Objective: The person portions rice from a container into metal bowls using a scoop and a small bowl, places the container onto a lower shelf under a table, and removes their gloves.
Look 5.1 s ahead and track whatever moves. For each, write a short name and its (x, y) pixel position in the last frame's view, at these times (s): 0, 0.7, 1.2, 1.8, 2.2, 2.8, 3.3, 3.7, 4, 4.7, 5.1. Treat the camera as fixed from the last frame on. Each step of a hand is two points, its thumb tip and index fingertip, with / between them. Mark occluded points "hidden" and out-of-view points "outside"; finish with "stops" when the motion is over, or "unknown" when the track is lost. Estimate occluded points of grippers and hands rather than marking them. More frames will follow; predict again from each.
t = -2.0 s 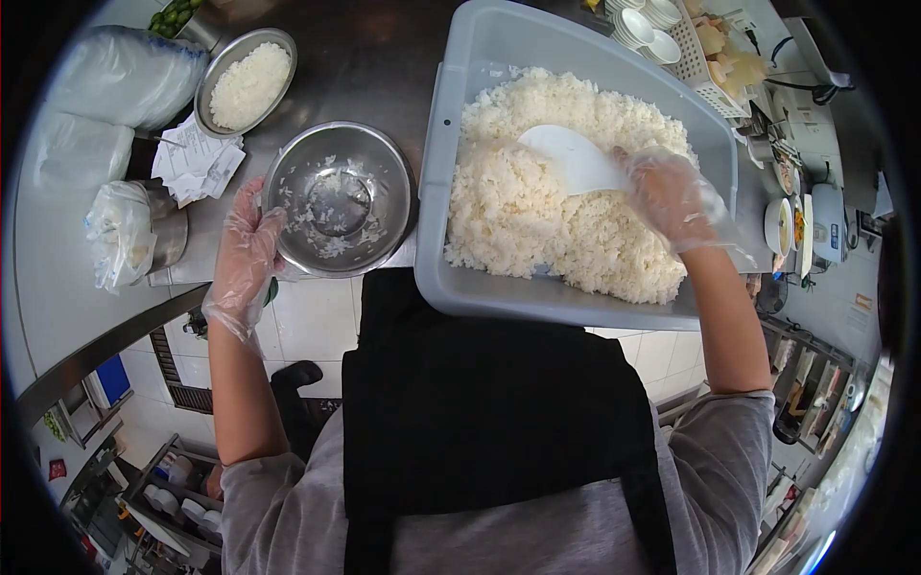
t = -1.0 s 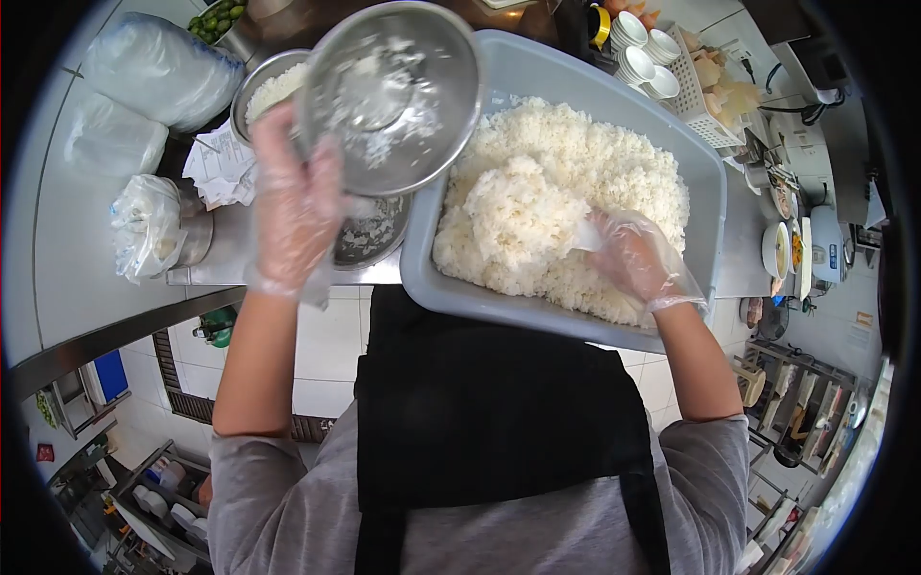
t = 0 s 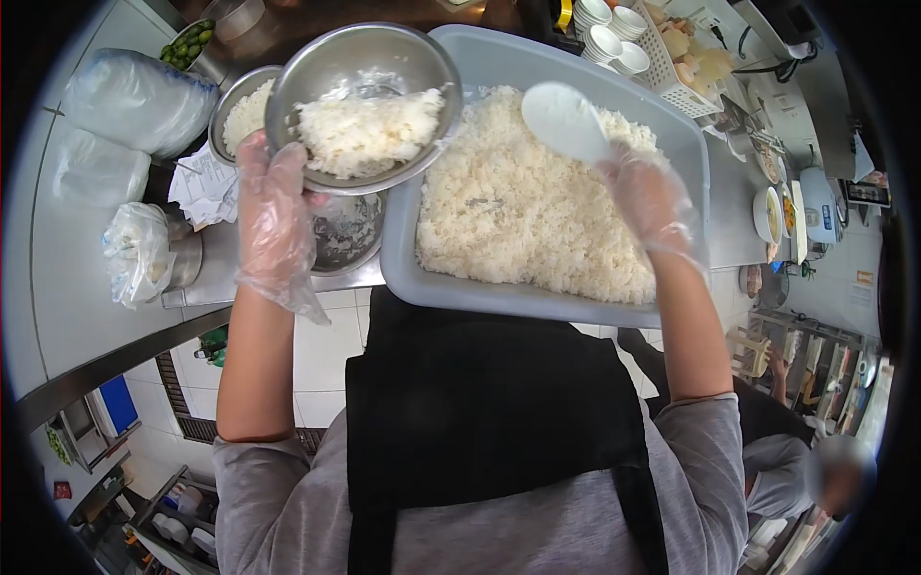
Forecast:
white plastic rice scoop: (573, 126) (502, 162) (504, 259) (557, 185) (510, 145) (536, 93) (468, 117) (475, 90) (463, 146) (528, 115) (522, 135)
deep metal bowl: (364, 108) (322, 150) (346, 141) (429, 112) (456, 160) (332, 170) (300, 210) (292, 218) (290, 213) (317, 209) (318, 215)
left hand: (293, 146)/(284, 128) (265, 193)/(253, 181) (288, 185)/(273, 169) (382, 137)/(363, 104) (402, 166)/(396, 148) (274, 215)/(257, 184) (254, 251)/(243, 226) (242, 261)/(229, 234) (236, 247)/(225, 226) (256, 242)/(242, 216) (256, 245)/(245, 218)
right hand: (608, 163)/(618, 140) (542, 185)/(548, 175) (531, 256)/(510, 231) (593, 204)/(588, 184) (564, 198)/(553, 153) (586, 124)/(583, 103) (525, 142)/(524, 133) (518, 79)/(528, 112) (503, 153)/(527, 179) (560, 153)/(573, 165) (552, 161)/(566, 167)

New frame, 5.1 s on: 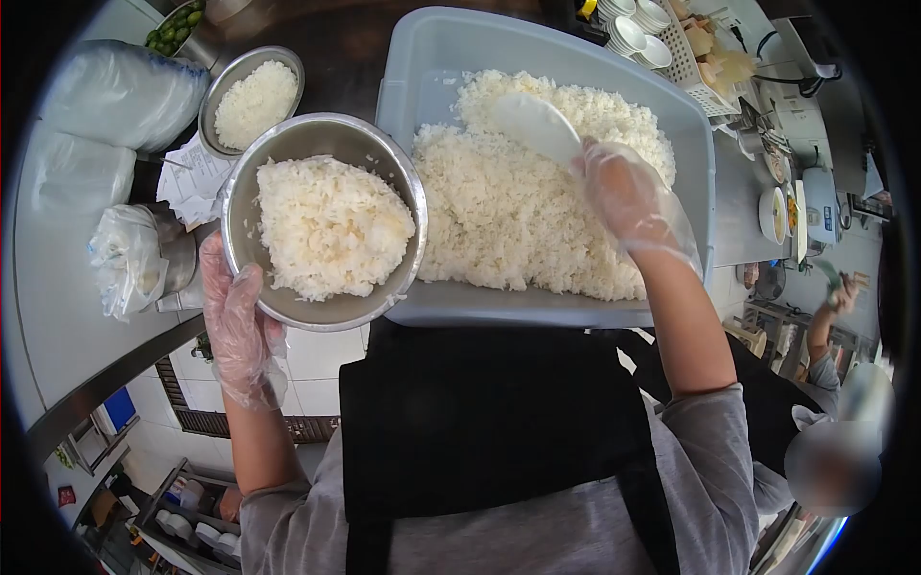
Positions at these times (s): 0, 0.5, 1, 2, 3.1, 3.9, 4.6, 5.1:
white plastic rice scoop: (544, 129) (476, 225) (494, 255) (526, 191) (463, 167) (454, 210) (506, 244) (554, 199)
deep metal bowl: (325, 221) (314, 230) (301, 223) (488, 175) (226, 264) (217, 252) stops
wide shallow metal bowl: (307, 214) (307, 214) (307, 214) (307, 214) (307, 214) (307, 214) (309, 179) (296, 145)
left hand: (256, 260)/(241, 226) (255, 276)/(243, 240) (249, 270)/(232, 238) (424, 196)/(415, 167) (213, 316)/(199, 307) (370, 285)/(327, 238) (295, 230)/(289, 219) (293, 196)/(247, 179)
right hand: (576, 161)/(588, 166) (499, 243)/(522, 246) (511, 259)/(524, 272) (599, 279)/(599, 225) (517, 192)/(527, 179) (489, 222)/(517, 222) (523, 257)/(548, 272) (585, 213)/(584, 226)

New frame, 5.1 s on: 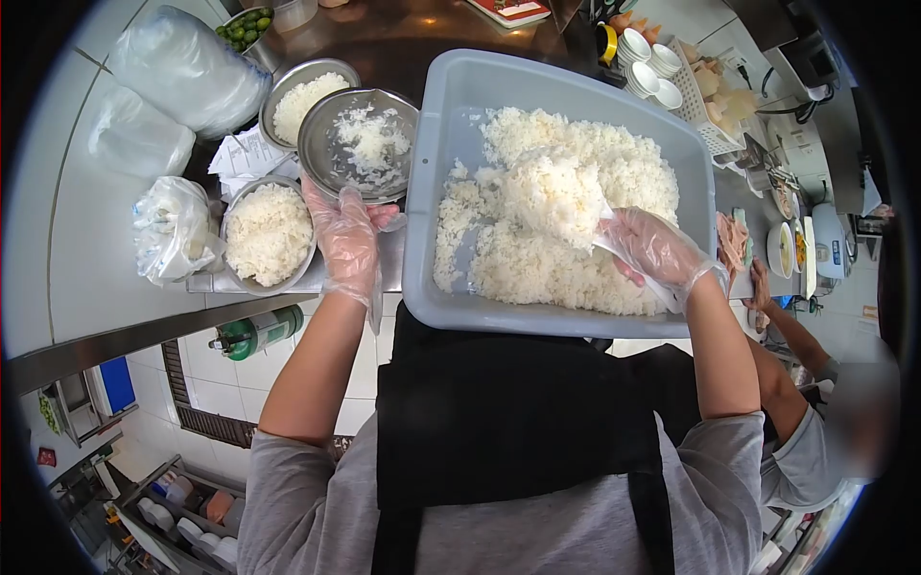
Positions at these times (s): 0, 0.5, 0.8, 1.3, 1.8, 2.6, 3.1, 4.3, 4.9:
white plastic rice scoop: (578, 216) (565, 113) (575, 87) (537, 234) (526, 236) (513, 265) (511, 260) (551, 133) (551, 167)
wide shallow metal bowl: (363, 147) (426, 110) (472, 143) (405, 142) (397, 148) (428, 141) (415, 131) (414, 112) (384, 138)
left hand: (352, 191)/(310, 171) (367, 159)/(342, 96) (405, 167)/(386, 128) (341, 188)/(322, 156) (338, 201)/(314, 166) (389, 199)/(359, 166) (375, 184)/(341, 155) (352, 151)/(311, 132) (346, 188)/(309, 170)
right hand: (604, 227)/(604, 241) (594, 162)/(587, 166) (608, 159)/(608, 161) (588, 272)/(592, 268) (565, 264)/(578, 263) (529, 281)/(556, 287) (520, 278)/(546, 288) (575, 162)/(585, 159) (599, 212)/(604, 192)

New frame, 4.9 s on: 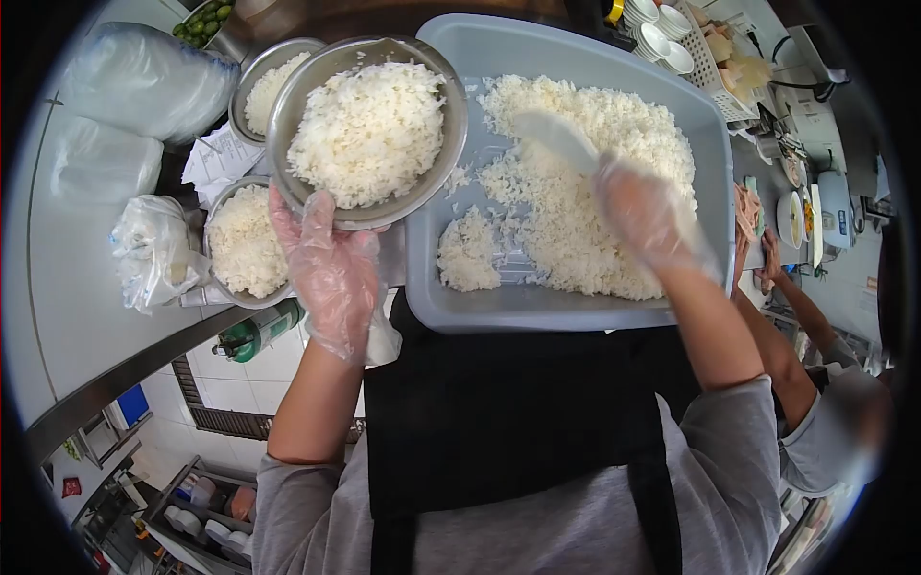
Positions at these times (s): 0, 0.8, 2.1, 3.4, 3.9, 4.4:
white plastic rice scoop: (561, 141) (532, 104) (501, 155) (554, 211) (492, 239) (536, 246)
wide shallow metal bowl: (367, 132) (311, 173) (335, 164) (375, 156) (431, 133) (398, 98)
left hand: (329, 194)/(285, 173) (280, 238)/(244, 221) (297, 229)/(257, 211) (328, 221)/(283, 193) (375, 188)/(330, 150) (355, 156)/(303, 128)
right hand: (616, 191)/(621, 168) (572, 153)/(582, 149) (571, 195)/(577, 172) (604, 249)/(605, 234) (517, 259)/(532, 243) (564, 259)/(569, 263)

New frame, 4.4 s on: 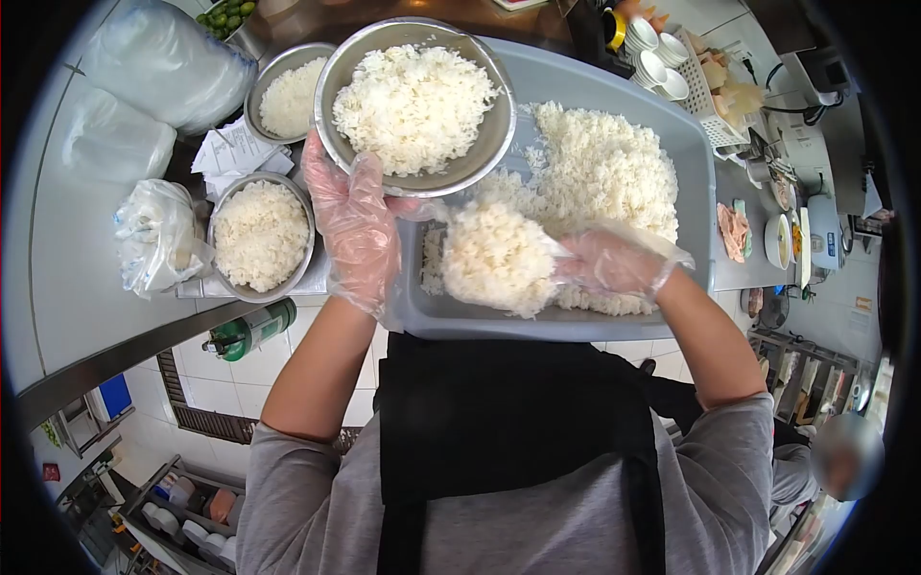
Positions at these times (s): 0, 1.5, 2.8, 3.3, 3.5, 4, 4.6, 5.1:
white plastic rice scoop: (530, 256) (514, 140) (533, 230) (518, 184) (493, 253) (500, 262) (529, 78) (621, 85)
wide shallow metal bowl: (414, 108) (409, 86) (458, 91) (465, 97) (464, 100) (468, 108) (484, 108) (434, 100)
left hand: (371, 157)/(323, 127) (367, 133)/(323, 115) (410, 128)/(373, 100) (418, 130)/(380, 100) (417, 131)/(379, 104) (421, 134)/(384, 105) (439, 136)/(405, 96) (390, 144)/(341, 120)
right hand: (556, 268)/(561, 273) (554, 183)/(554, 167) (586, 251)/(590, 248) (549, 204)/(572, 212) (528, 264)/(549, 266) (531, 288)/(539, 264) (600, 146)/(602, 113) (651, 146)/(651, 147)

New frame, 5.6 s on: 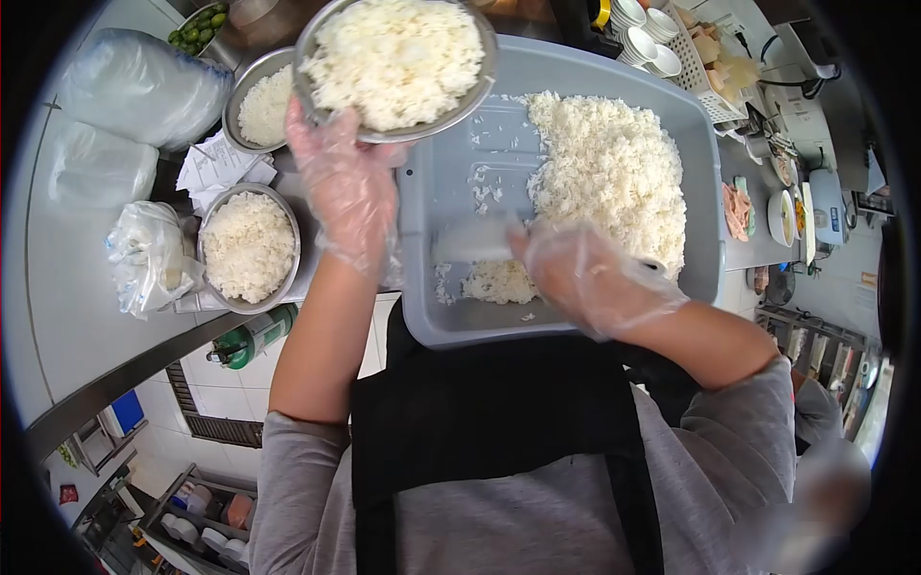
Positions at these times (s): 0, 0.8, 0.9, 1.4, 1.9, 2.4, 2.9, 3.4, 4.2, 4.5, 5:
white plastic rice scoop: (478, 240) (514, 158) (559, 129) (508, 176) (491, 250) (488, 263) (563, 194) (582, 41) (589, 121) (618, 155) (650, 197)
wide shallow metal bowl: (396, 57) (439, 71) (438, 76) (449, 108) (451, 114) (451, 107) (447, 71) (447, 69) (346, 149) (336, 142) (354, 153)
left hand: (352, 108)/(303, 91) (398, 109)/(353, 79) (402, 110)/(354, 80) (405, 102)/(367, 68) (409, 112)/(372, 66) (413, 104)/(376, 68) (409, 109)/(367, 74) (409, 114)/(367, 80) (321, 197)/(291, 185) (309, 184)/(273, 179) (342, 202)/(314, 193)
right hand: (559, 244)/(542, 213) (559, 184)/(571, 180) (588, 160)/(599, 176) (543, 207)/(567, 215) (522, 264)/(553, 251) (521, 277)/(541, 261) (583, 212)/(582, 223) (594, 117)/(583, 119) (636, 157)/(641, 141) (653, 191)/(652, 170) (680, 245)/(679, 208)

